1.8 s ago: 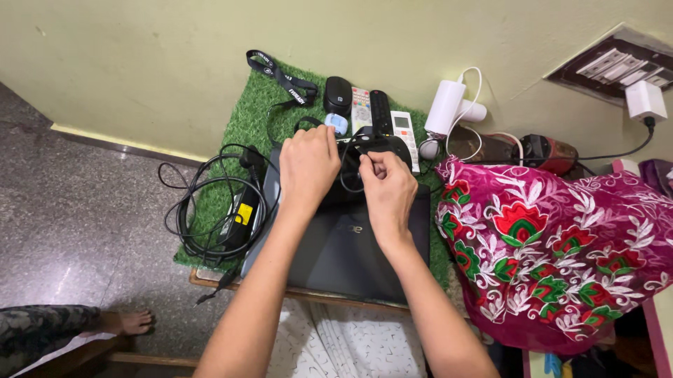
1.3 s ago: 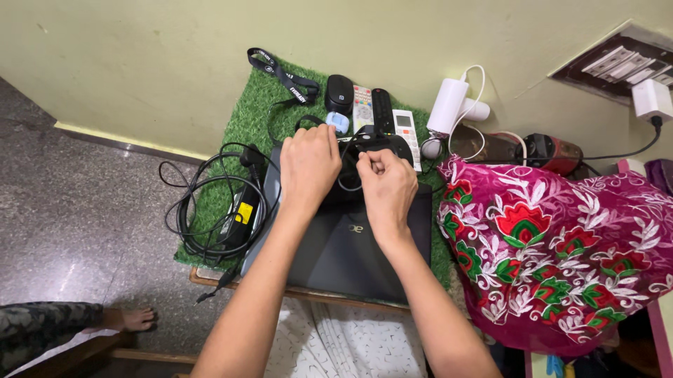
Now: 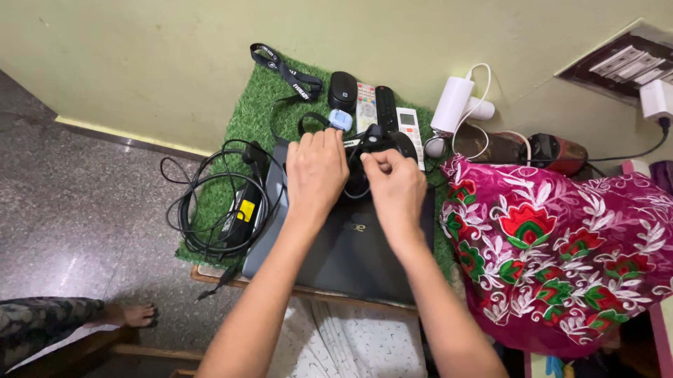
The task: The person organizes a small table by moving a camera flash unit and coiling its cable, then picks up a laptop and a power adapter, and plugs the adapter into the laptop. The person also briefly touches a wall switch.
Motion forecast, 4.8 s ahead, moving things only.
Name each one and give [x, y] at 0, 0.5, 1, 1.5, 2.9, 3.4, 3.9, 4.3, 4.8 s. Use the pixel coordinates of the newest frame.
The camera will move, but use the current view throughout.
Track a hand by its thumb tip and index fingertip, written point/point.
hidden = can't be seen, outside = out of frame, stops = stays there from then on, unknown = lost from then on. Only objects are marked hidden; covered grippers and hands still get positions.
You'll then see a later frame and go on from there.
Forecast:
large black flashlight: [355, 170] [372, 183] [366, 197] [365, 199] [373, 189] stops
thin black charging cable: [356, 195] [368, 213] [360, 220] stops
left hand: [340, 134]/[334, 148] [360, 147]/[352, 154] [380, 180]/[358, 169] [360, 160]/[355, 164] [366, 118]/[360, 105] [452, 98]/[443, 61] [535, 103]/[528, 68] [563, 112]/[555, 81] [580, 122]/[575, 93]
right hand: [366, 154]/[374, 161] [399, 152]/[401, 150] [404, 151]/[387, 146] [399, 151]/[393, 130] [409, 138]/[410, 119] [479, 121]/[501, 93] [544, 118]/[571, 88] [569, 125]/[599, 96] [582, 129]/[611, 102]

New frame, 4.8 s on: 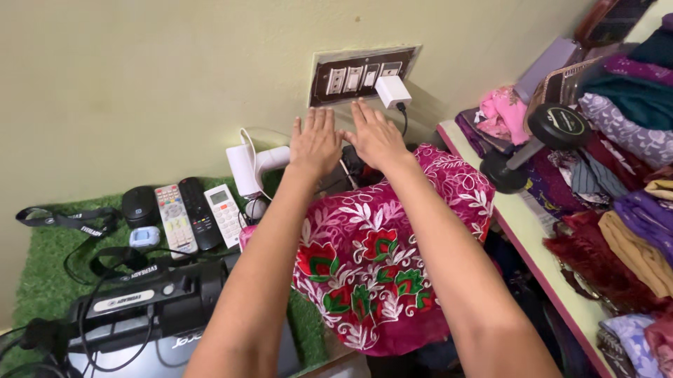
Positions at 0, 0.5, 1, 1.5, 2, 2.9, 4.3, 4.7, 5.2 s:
left hand: [340, 131]/[328, 108] [356, 130]/[346, 100] [356, 128]/[351, 97] [358, 129]/[352, 98] [349, 124]/[328, 94] [159, 142]/[118, 114] [113, 227]/[76, 210] [110, 227]/[75, 211] [108, 227]/[76, 217]
right hand: [345, 135]/[357, 103] [367, 123]/[366, 107] [368, 120]/[366, 108] [367, 121]/[365, 108] [354, 125]/[357, 102] [233, 142]/[233, 110] [183, 223]/[194, 195] [194, 212]/[212, 215] [186, 205]/[205, 213]

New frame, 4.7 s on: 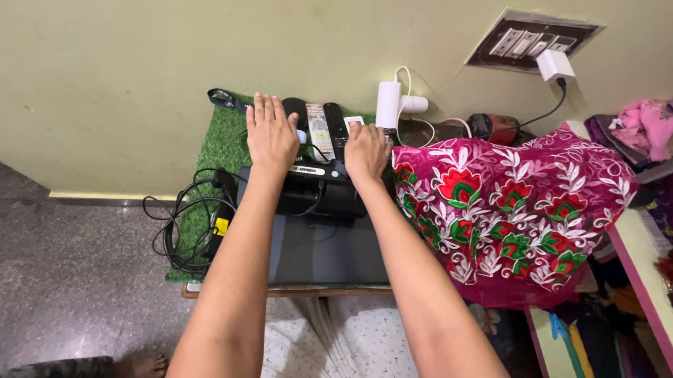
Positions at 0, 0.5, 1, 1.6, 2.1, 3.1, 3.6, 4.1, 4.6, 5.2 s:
black strap with white lettering: [229, 101] [229, 101] [229, 101] [229, 101] [229, 101] [229, 101] [248, 105] stops
left hand: [294, 114]/[272, 96] [292, 115]/[269, 102] [292, 116]/[268, 105] [291, 115]/[268, 105] [290, 115]/[268, 108] [290, 116]/[277, 126] [290, 115]/[283, 130] [297, 116]/[285, 137] [298, 118]/[284, 138] [297, 123]/[287, 146]
right hand: [353, 124]/[358, 135] [356, 113]/[359, 129] [314, 149]/[322, 149] [328, 157]/[322, 143] [341, 155]/[334, 158] [320, 142]/[325, 164] [330, 145]/[335, 155] [331, 145]/[339, 159] [334, 146]/[342, 158] [343, 148]/[349, 155]

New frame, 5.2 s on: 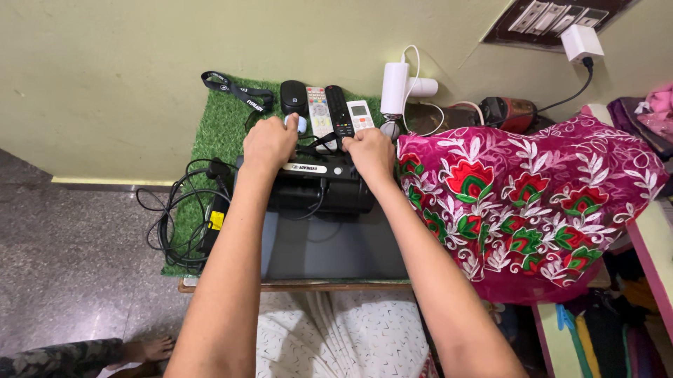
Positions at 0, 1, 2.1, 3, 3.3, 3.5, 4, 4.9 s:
large black flashlight: [318, 188] [318, 188] [332, 201] [324, 179] [325, 178] [325, 178] [322, 172] [315, 170]
thin black charging cable: [310, 214] [309, 217] [319, 237] [292, 217] [289, 220] [284, 224] [267, 228] [249, 229]
left hand: [294, 115]/[284, 139] [295, 113]/[290, 147] [277, 162]/[289, 175] [236, 157]/[270, 171] [236, 163]/[270, 167] [236, 165]/[274, 170] [232, 164]/[269, 168] [234, 162]/[260, 171]
right hand: [344, 141]/[351, 148] [342, 143]/[347, 153] [372, 151]/[360, 153] [384, 138]/[364, 145] [388, 135]/[362, 133] [389, 130]/[361, 127] [384, 121]/[355, 116] [361, 122]/[322, 109]

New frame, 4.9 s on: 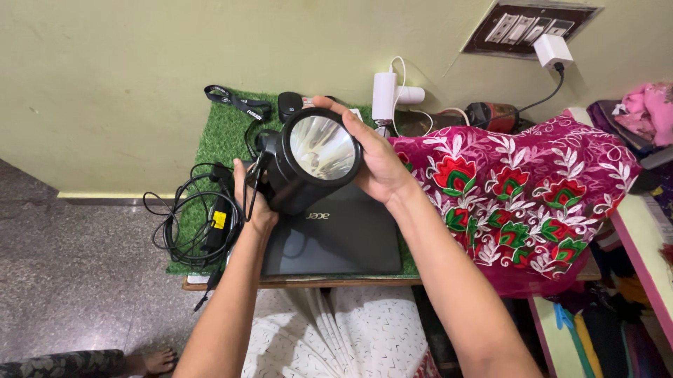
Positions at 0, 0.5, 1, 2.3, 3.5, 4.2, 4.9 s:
large black flashlight: [309, 163] [311, 154] [296, 139] [240, 112] [235, 91] [226, 93] [226, 98]
thin black charging cable: [248, 215] [248, 206] [248, 190] [201, 131] [204, 99] [200, 99] [200, 105]
left hand: [234, 161]/[258, 169] [236, 156]/[263, 169] [210, 146]/[246, 145] [138, 73]/[184, 111] [161, 38]/[194, 74] [158, 45]/[184, 77] [160, 49]/[184, 81]
right hand: [348, 111]/[315, 102] [354, 107]/[327, 96] [364, 106]/[333, 111] [309, 114]/[303, 94] [278, 100]/[285, 88] [267, 105]/[272, 89] [266, 115]/[271, 98]

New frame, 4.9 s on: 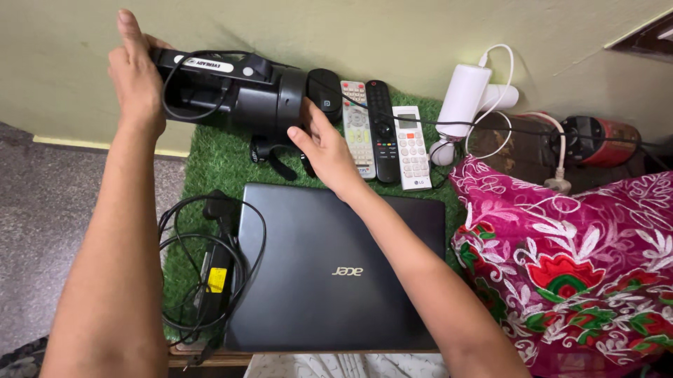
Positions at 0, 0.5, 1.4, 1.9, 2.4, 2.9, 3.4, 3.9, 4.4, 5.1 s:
large black flashlight: [233, 92] [235, 91] [224, 124] stops
thin black charging cable: [192, 117] [194, 118] [175, 157] stops
dark gray Acer laptop: [342, 270] [342, 270] [342, 270] [342, 270] [342, 270] [342, 270] [342, 270] [342, 270] [342, 270] [355, 273]
left hand: [121, 13]/[168, 58] [100, 18]/[149, 33] [266, 167]/[236, 121] [273, 211]/[252, 173] [274, 213]/[256, 178] [263, 220]/[235, 195] [244, 224]/[240, 210] [241, 224]/[242, 204] [243, 228]/[245, 209] [254, 219]/[243, 210]
right hand: [293, 131]/[300, 98] [298, 126]/[319, 90] [289, 181]/[305, 136] [284, 224]/[299, 183] [280, 232]/[285, 200] [270, 225]/[285, 200] [269, 218]/[291, 200] [272, 240]/[291, 204] [263, 215]/[296, 198] [277, 199]/[299, 199]

